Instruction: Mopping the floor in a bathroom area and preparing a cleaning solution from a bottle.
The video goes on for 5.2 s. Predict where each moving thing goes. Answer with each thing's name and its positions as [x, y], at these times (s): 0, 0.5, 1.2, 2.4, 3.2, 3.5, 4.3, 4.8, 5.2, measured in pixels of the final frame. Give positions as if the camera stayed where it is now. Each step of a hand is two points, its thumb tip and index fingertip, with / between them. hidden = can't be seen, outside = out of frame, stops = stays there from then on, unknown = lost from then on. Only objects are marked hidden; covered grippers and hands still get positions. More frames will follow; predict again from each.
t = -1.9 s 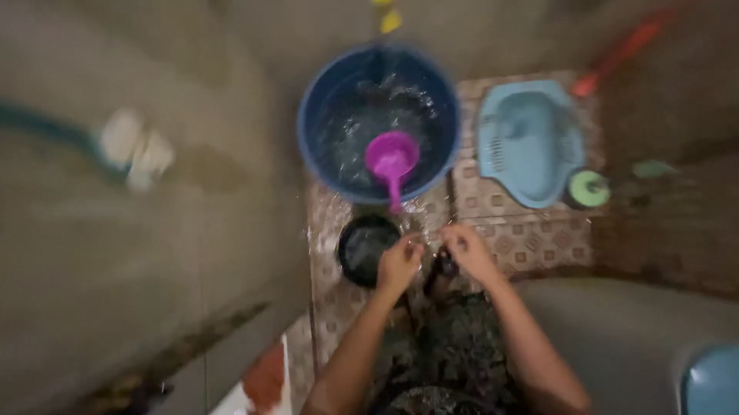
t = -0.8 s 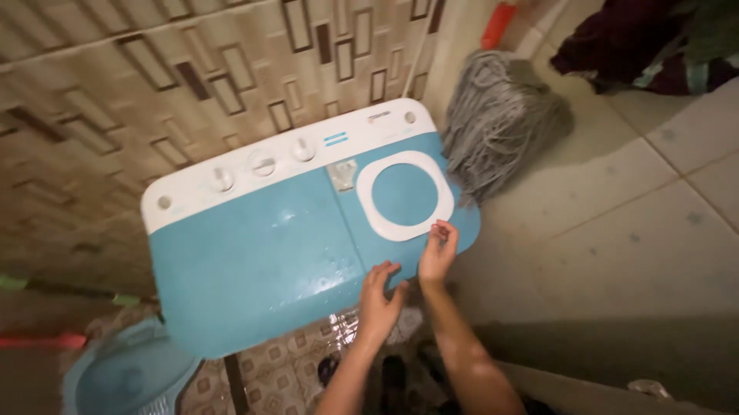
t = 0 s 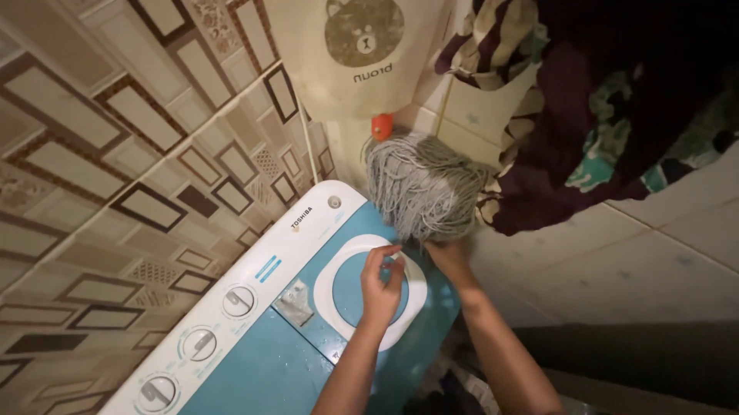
string mop with long pale handle: [427, 196] [449, 210] [476, 273] outside outside outside outside outside outside
left hand: [399, 260]/[399, 248] [412, 251]/[414, 243] [418, 244]/[422, 230] outside outside outside outside outside outside
right hand: [421, 237]/[427, 220] [441, 237]/[452, 220] [452, 293]/[472, 269] [285, 398]/[268, 380] outside/[309, 409] outside/[311, 401] [342, 392]/[349, 370] outside/[348, 390] outside/[352, 404]

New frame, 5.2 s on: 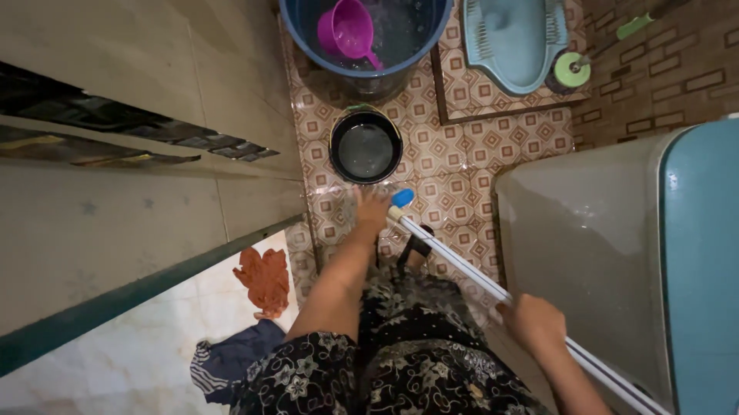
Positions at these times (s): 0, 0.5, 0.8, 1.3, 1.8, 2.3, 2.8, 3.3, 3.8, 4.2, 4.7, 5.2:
string mop with long pale handle: [456, 261] [464, 246] [470, 249] [478, 243] [481, 203] [444, 153] [403, 43] [282, 47] stops
pink plastic water dipper: [350, 30] [350, 30] [350, 30] [350, 30] [350, 30] [350, 30] [350, 30] [350, 30] [339, 56] [361, 77] [435, 31] [482, 65]
left hand: [386, 210]/[391, 191] [355, 171]/[352, 175] [393, 204]/[405, 181] [377, 218]/[379, 195] [334, 203]/[335, 185] [343, 189]/[340, 185] [374, 147]/[362, 138] [358, 117]/[351, 108] [374, 106]/[364, 100] [394, 100]/[390, 98] [416, 100]/[411, 100] [446, 107]/[439, 102]
right hand: [497, 307]/[517, 314] [508, 300]/[523, 298] [518, 304]/[532, 298] [528, 294]/[543, 286] [523, 250]/[539, 246] [459, 157]/[462, 153] [393, 69]/[394, 63] [342, 58]/[332, 45] [343, 78]/[345, 80] [384, 77]/[384, 72] [461, 47]/[467, 45] [509, 82]/[521, 77]

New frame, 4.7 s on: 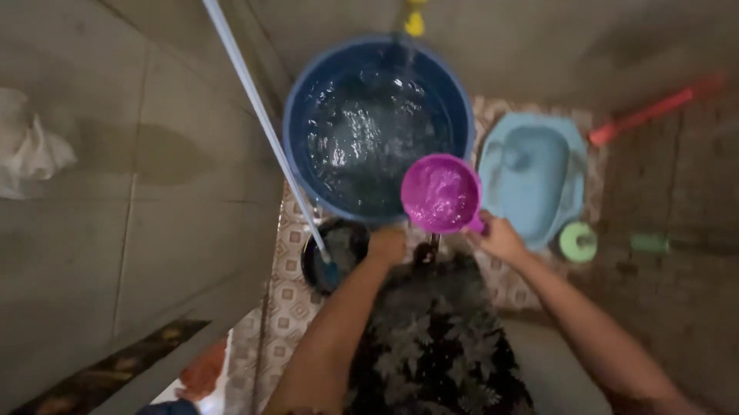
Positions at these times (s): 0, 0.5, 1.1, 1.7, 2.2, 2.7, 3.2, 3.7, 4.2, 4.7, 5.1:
string mop with long pale handle: [271, 136] [271, 136] [271, 136] [271, 136] [271, 136] [271, 136] [271, 136] [271, 136] [271, 136] [271, 136] [235, 91]
pink plastic water dipper: [441, 195] [472, 251] [481, 247] [483, 232] [483, 233] [467, 228] [379, 120] stops
left hand: [404, 249]/[400, 244] [434, 265]/[429, 254] [438, 265]/[433, 260] [450, 264]/[444, 257] [457, 258]/[454, 246] [438, 256]/[429, 258] [422, 271]/[426, 252] [314, 282]/[310, 255] [299, 287]/[279, 268] [297, 270]/[277, 265] [310, 291]/[291, 292]
right hand: [461, 231]/[470, 224] [499, 300]/[514, 292] [516, 317]/[530, 296] [523, 315]/[541, 300] [528, 327]/[542, 315] [512, 322]/[524, 314] [403, 290]/[402, 258] [425, 246]/[420, 238] [385, 216]/[387, 209] [316, 131]/[313, 125] [248, 81]/[259, 65]

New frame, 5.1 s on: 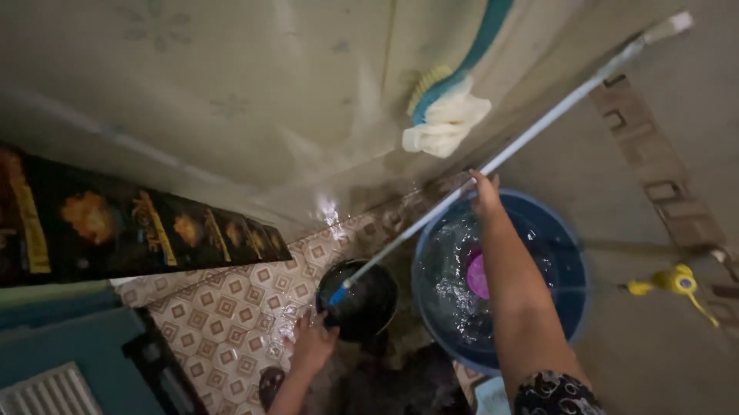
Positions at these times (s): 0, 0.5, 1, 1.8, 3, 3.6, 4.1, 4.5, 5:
string mop with long pale handle: [473, 182] [472, 240] [451, 371] [422, 356] [397, 264] [401, 227] [316, 319] outside outside
small black bucket: [357, 300] [357, 300] [357, 300] [357, 300] [353, 308] [368, 340] [360, 391] [320, 385] [257, 337]
left hand: [338, 329]/[324, 310] [348, 341]/[337, 321] [341, 360]/[340, 353] [372, 356]/[366, 323] [398, 273]/[396, 264] [386, 297]/[382, 291] [337, 384]/[336, 376] outside outside
right hand: [472, 171]/[487, 169] [471, 224]/[467, 228] [479, 354]/[472, 364] [449, 345]/[443, 345] [392, 307]/[395, 307] [361, 325]/[361, 326] [358, 362]/[352, 363] [337, 353]/[333, 359] [287, 317]/[292, 324]

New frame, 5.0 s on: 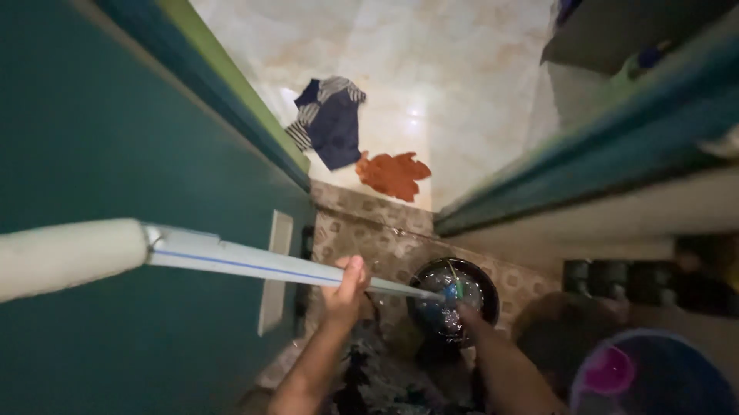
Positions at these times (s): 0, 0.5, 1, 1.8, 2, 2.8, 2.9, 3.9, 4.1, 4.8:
string mop with long pale handle: [306, 272] [232, 88] outside outside outside outside outside outside outside outside
small black bucket: [453, 301] [388, 214] [389, 107] [375, 44] [362, 24] outside outside outside stops
left hand: [356, 259]/[354, 282] [286, 85]/[286, 101] outside outside outside outside outside outside outside outside
right hand: [447, 297]/[443, 304] [401, 220]/[400, 223] [394, 114]/[390, 124] [385, 45]/[384, 54] [370, 32]/[370, 39] outside outside outside outside outside

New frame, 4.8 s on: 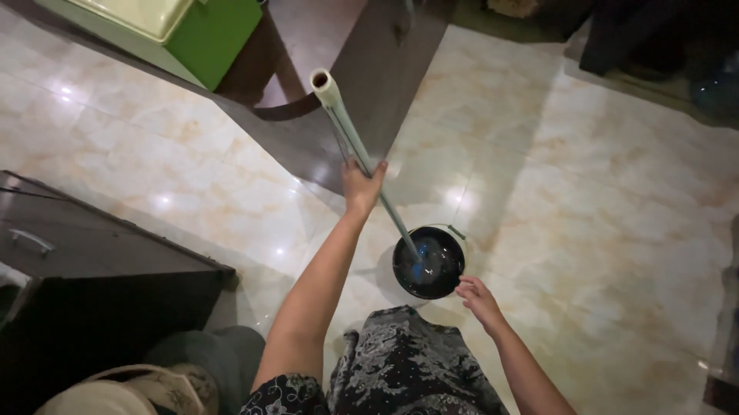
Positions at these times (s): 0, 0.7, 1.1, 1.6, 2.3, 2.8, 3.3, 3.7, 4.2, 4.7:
string mop with long pale handle: [366, 165] [360, 174] [383, 141] [379, 148] [379, 160] [344, 154] [344, 154] hidden hidden hidden
left hand: [386, 164]/[363, 162] [382, 179]/[360, 171] [388, 148]/[379, 145] [394, 157]/[375, 150] [400, 175]/[375, 165] [484, 254]/[462, 223] outside outside outside outside
right hand: [462, 288]/[460, 277] [455, 275]/[454, 265] [456, 278]/[454, 268] [451, 259]/[447, 251] [451, 246]/[447, 237] [485, 261]/[484, 252] outside outside outside outside

